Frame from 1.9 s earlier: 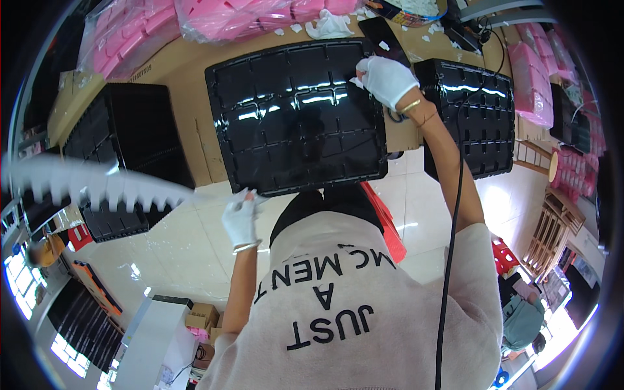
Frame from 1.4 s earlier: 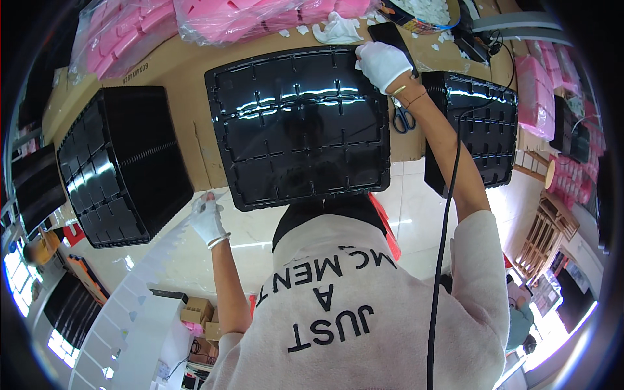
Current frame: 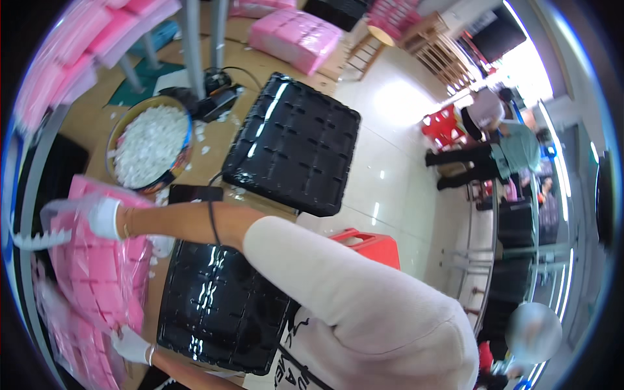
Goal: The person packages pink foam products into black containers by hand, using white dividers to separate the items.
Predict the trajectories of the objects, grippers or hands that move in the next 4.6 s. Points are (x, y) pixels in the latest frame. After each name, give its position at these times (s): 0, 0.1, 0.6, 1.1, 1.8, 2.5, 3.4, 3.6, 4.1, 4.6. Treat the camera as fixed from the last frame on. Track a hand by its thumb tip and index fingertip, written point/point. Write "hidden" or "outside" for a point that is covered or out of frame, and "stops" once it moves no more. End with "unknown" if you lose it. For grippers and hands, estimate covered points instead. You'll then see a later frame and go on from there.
pink slotted foam sheet: (102, 268) (105, 249) (104, 258) (171, 280) (223, 306) (235, 310) (230, 297) stops
left hand: (118, 323)/(114, 326) (112, 309)/(108, 312) (114, 313)/(110, 312) (174, 338)/(172, 336) (238, 351)/(235, 350) (222, 347)/(211, 342) (179, 331)/(179, 332) (179, 331)/(178, 333) (202, 313)/(178, 318) (203, 321)/(180, 327)
right hand: (100, 218)/(91, 215) (109, 212)/(108, 208) (103, 226)/(102, 220) (221, 255)/(222, 252) (280, 276)/(277, 273) (242, 257)/(242, 247) (213, 228)/(217, 223) (212, 229)/(216, 225) (215, 278)/(200, 250) (229, 271)/(216, 244)

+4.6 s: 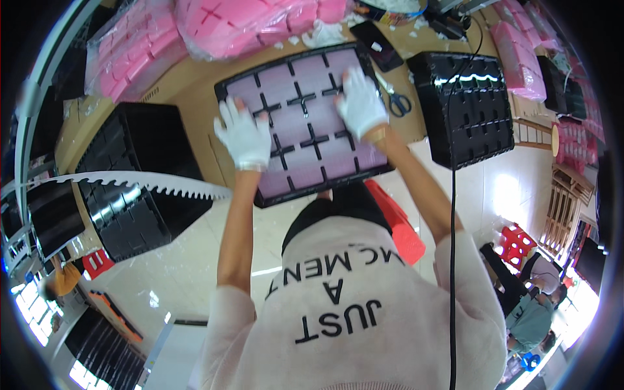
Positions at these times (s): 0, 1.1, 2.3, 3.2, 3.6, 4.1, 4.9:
white notched adhesive strip: (137, 180) (137, 180) (170, 88) (198, 108) (185, 119) (166, 148) (256, 314)
black plastic tray: (304, 121) (308, 120) (114, 219) (118, 207) stops
left hand: (263, 116)/(238, 100) (291, 202)/(272, 182) (145, 245)/(148, 236) (231, 229)/(214, 219) (267, 204)/(264, 195) (266, 191)/(266, 188) (270, 219)/(269, 222)
right hand: (334, 103)/(349, 76) (377, 170)/(370, 158) (165, 113)/(152, 113) (220, 171)/(216, 181) (226, 181)/(234, 194) (276, 192)/(277, 188) (238, 85)/(239, 84)

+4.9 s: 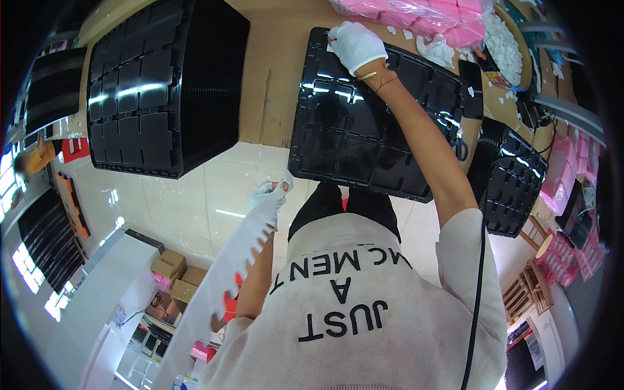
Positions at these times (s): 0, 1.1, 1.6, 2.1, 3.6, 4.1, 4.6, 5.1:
white notched adhesive strip: (224, 268) (271, 111) (179, 126) (330, 118) (263, 107) (275, 95) (211, 255) (226, 218)
left hand: (284, 183)/(282, 185) (296, 170)/(294, 171) (296, 172)/(297, 170) (290, 178)/(288, 183) (333, 182)/(336, 180) (340, 184)/(342, 184) (312, 185)/(309, 185) (330, 187)/(323, 187)
right hand: (333, 40)/(334, 39) (317, 165)/(316, 163) (314, 177)/(314, 175) (319, 155)/(323, 150) (348, 191)/(347, 187) (353, 187)/(354, 184) (419, 190)/(417, 191) (420, 177)/(421, 176)

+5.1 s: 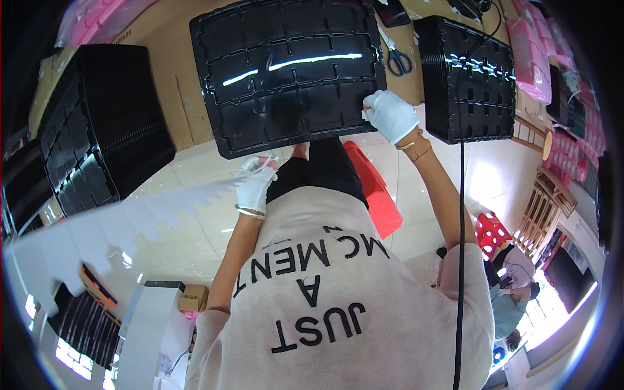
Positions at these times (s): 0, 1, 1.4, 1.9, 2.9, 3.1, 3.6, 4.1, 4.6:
white notched adhesive strip: (132, 219) (86, 181) (80, 202) (66, 228) (81, 156) stops
left hand: (275, 159)/(270, 161) (296, 157)/(290, 150) (293, 153)/(295, 151) (253, 156)/(254, 158) (224, 180)/(222, 178) (229, 95)/(228, 88) outside outside outside
right hand: (368, 110)/(370, 108) (307, 152)/(308, 145) (309, 149)/(308, 144) (341, 56)/(343, 55) (349, 13)/(352, 14) outside outside outside outside

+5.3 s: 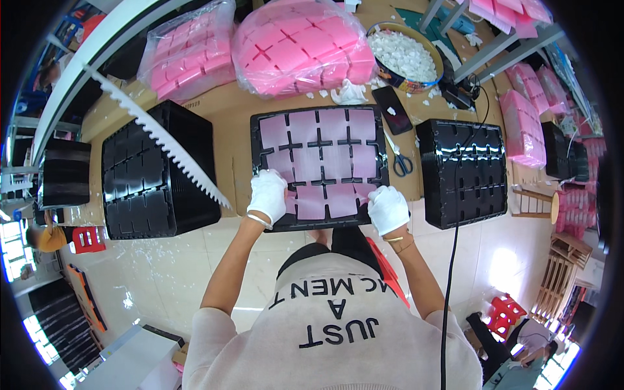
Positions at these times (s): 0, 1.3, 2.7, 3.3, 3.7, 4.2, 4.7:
black plastic tray: (320, 168) (320, 168) (320, 168) (320, 168) (319, 165) (131, 192) (133, 186)
left hand: (279, 196)/(279, 195) (290, 148)/(273, 129) (294, 208)/(279, 185) (310, 232)/(292, 202) (289, 214)/(300, 191) (152, 278)/(156, 268) (138, 222)/(138, 232)
right hand: (373, 201)/(373, 199) (337, 145)/(355, 124) (349, 203)/(364, 176) (364, 219)/(360, 209) (366, 222)/(363, 214) (365, 204)/(353, 200) (326, 131)/(316, 120)

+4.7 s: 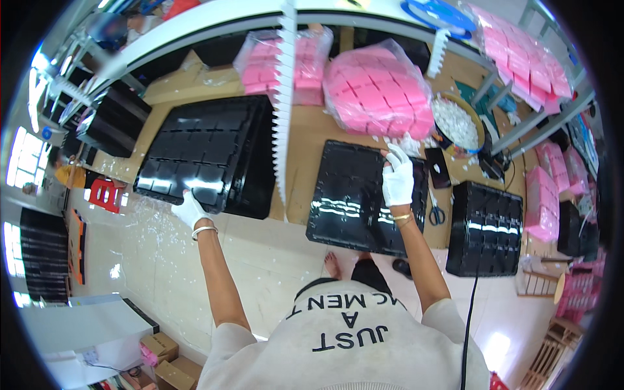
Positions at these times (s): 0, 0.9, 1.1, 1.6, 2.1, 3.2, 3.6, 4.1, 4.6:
white notched adhesive strip: (284, 107) (286, 137) (286, 144) (265, 153) (265, 146) (226, 290) (241, 304) (240, 193) (274, 158)
left hand: (186, 188)/(179, 199) (217, 217)/(201, 210) (297, 233)/(294, 224) (315, 233)/(313, 230) (310, 231)/(309, 232) (288, 251)/(285, 251) (300, 251)/(301, 249) (313, 236)/(311, 237) (317, 232)/(314, 232)
right hand: (388, 165)/(384, 154) (294, 201)/(288, 200) (299, 206)/(294, 209) (324, 227)/(323, 229) (328, 202)/(330, 201) (339, 153)/(341, 153) (338, 151)/(340, 150) (340, 156)/(338, 154) (331, 231)/(330, 227)

